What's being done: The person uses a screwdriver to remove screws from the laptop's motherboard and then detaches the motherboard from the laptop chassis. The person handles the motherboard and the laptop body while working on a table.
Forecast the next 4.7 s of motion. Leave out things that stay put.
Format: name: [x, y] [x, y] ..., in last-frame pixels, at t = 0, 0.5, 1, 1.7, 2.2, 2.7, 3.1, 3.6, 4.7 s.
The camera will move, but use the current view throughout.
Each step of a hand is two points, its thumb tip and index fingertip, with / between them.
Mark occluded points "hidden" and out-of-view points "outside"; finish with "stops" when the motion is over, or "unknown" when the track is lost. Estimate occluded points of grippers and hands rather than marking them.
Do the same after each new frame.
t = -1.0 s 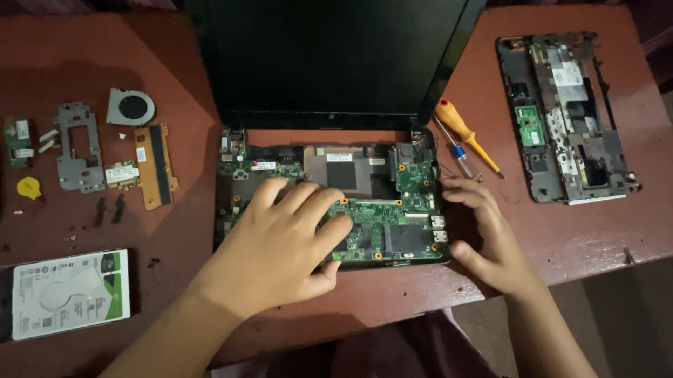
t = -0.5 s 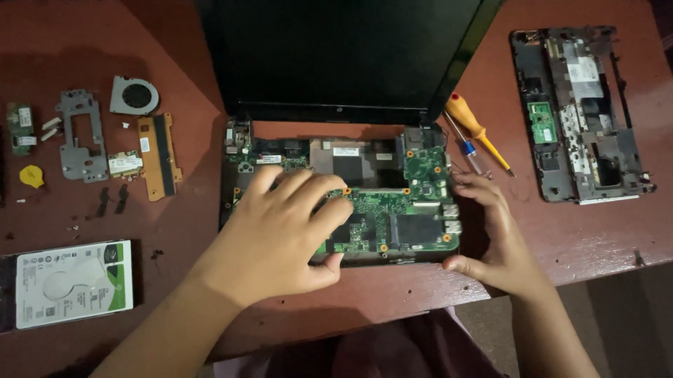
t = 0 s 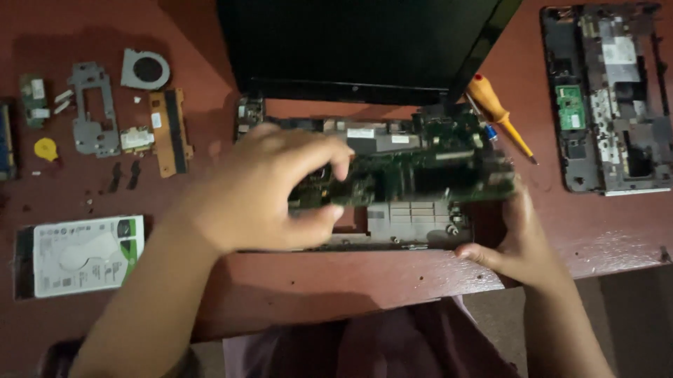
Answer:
green laptop motherboard: [384, 181] [386, 148] [371, 212] [370, 226] [370, 224] [370, 223] [359, 214] stops
left hand: [334, 207]/[338, 183] [335, 173]/[336, 162] [347, 242]/[343, 218] [327, 266]/[330, 245] [287, 195]/[264, 168] [284, 190]/[269, 160] [294, 180]/[291, 155] [288, 176]/[292, 161] [283, 168]/[286, 166]
right hand: [459, 253]/[488, 170] [459, 251]/[479, 179] [484, 262]/[506, 172] [449, 258]/[444, 205] [467, 224]/[455, 212] [471, 219]/[459, 207] [459, 225]/[444, 196] [433, 256]/[437, 193] [437, 261]/[439, 193]

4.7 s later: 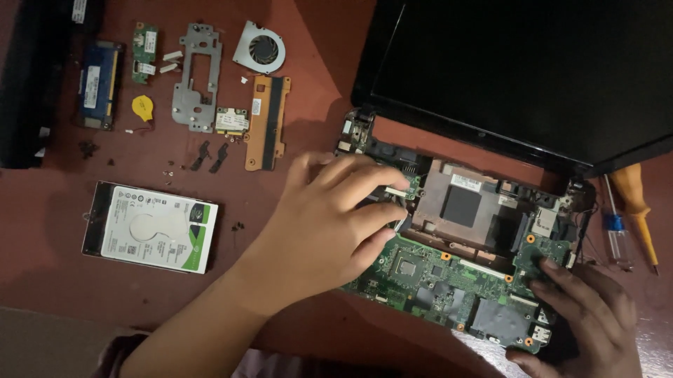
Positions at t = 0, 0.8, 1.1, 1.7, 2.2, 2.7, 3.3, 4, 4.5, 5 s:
green laptop motherboard: [443, 282] [441, 286] [440, 284] [423, 282] [422, 278] [421, 278] [421, 279] [423, 278] [425, 278] [427, 272]
left hand: [389, 222]/[393, 221] [398, 230]/[394, 219] [373, 259]/[373, 214] [378, 255]/[367, 214] [380, 252]/[369, 212] [382, 253]/[367, 212] [382, 254]/[363, 215] [394, 227]/[386, 209] [386, 230]/[370, 207] [345, 321]/[355, 212]
right hand: [510, 357]/[537, 284] [502, 358]/[530, 287] [509, 356]/[533, 284] [415, 236]/[395, 226] [409, 223]/[391, 222] [401, 238]/[403, 228] [400, 240]/[401, 229] [405, 236]/[410, 215] [412, 234]/[412, 212] [466, 360]/[460, 246]

